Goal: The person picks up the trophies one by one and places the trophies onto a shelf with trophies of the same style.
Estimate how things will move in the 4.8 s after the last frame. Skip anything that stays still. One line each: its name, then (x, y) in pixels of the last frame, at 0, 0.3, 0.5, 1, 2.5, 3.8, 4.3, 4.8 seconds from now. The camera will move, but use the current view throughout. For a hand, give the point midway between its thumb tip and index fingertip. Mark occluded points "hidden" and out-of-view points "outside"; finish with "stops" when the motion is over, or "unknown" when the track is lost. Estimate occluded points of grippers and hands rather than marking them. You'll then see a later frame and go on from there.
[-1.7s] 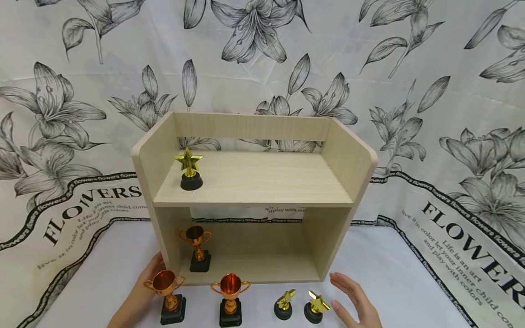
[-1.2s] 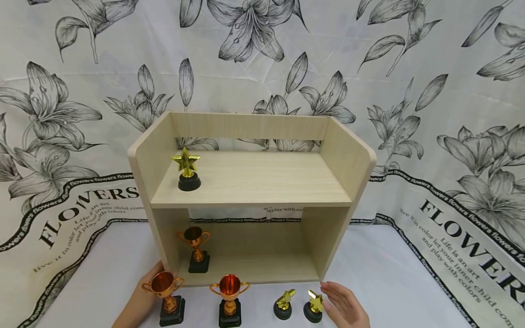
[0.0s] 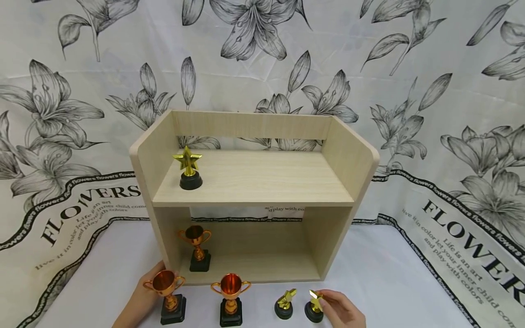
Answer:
gold star trophy with black base: (315, 306) (316, 306) (317, 306) (318, 306) (321, 298) (325, 292) (327, 288) (329, 283)
right hand: (326, 292) (327, 291) (329, 291) (332, 290) (334, 281) (340, 275) (343, 270) (345, 265)

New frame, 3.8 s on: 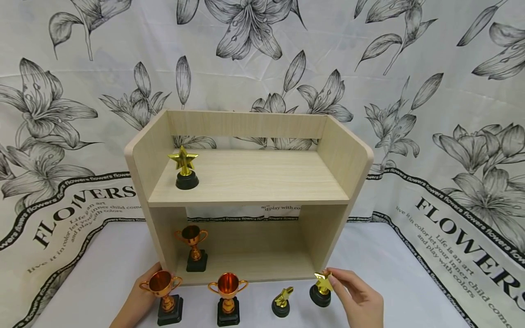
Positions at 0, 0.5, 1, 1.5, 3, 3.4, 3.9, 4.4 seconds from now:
gold star trophy with black base: (322, 289) (324, 285) (325, 280) (324, 274) (317, 256) (312, 251) (309, 243) (301, 237)
right hand: (336, 272) (339, 268) (341, 262) (341, 256) (333, 239) (328, 233) (326, 225) (317, 219)

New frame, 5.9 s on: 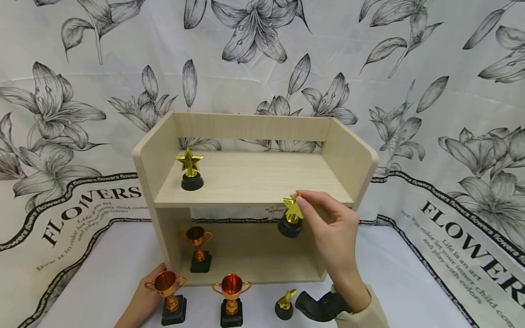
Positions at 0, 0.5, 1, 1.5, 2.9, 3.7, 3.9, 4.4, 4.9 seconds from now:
gold star trophy with black base: (292, 216) (287, 210) (281, 202) (279, 197) (261, 170) stops
right hand: (307, 196) (301, 188) (294, 180) (291, 174) (272, 148) (267, 150) (267, 150) (268, 148) (274, 150)

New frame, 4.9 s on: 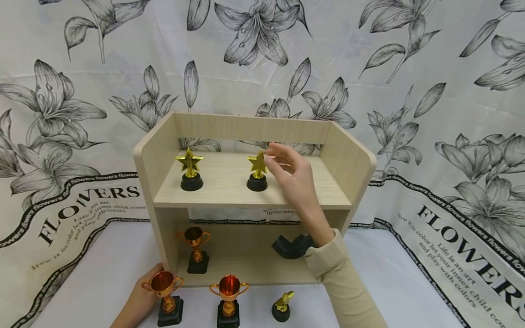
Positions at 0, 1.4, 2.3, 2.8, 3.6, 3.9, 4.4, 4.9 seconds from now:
right hand: (274, 151) (293, 185) (300, 229) (308, 244) (306, 271) (301, 279) (294, 292) (292, 295)

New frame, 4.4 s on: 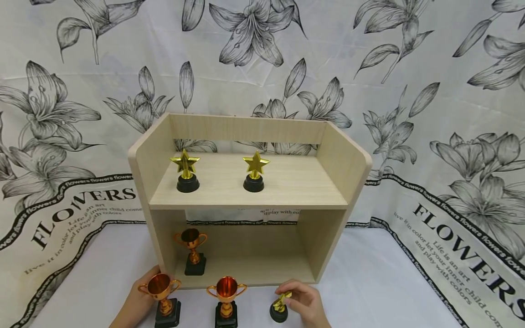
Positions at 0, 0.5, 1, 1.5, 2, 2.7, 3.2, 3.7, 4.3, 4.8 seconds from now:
gold star trophy with black base: (280, 307) (279, 307) (279, 307) (280, 308) (281, 307) (282, 306) (285, 303) (286, 301) (288, 299) (290, 296)
right hand: (292, 292) (290, 296) (291, 296) (290, 294) (291, 293) (293, 292) (295, 290) (296, 287) (298, 285) (300, 282)

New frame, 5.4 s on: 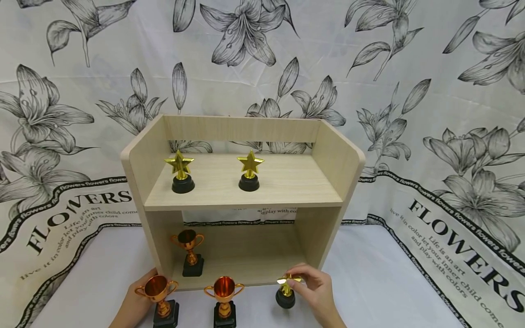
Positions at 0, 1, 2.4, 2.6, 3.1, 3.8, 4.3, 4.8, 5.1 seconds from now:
gold star trophy with black base: (286, 291) (287, 287) (291, 280) (290, 279) (290, 278) (290, 275) stops
right hand: (295, 276) (298, 271) (302, 264) (302, 263) (302, 262) (301, 259) (301, 258) unknown

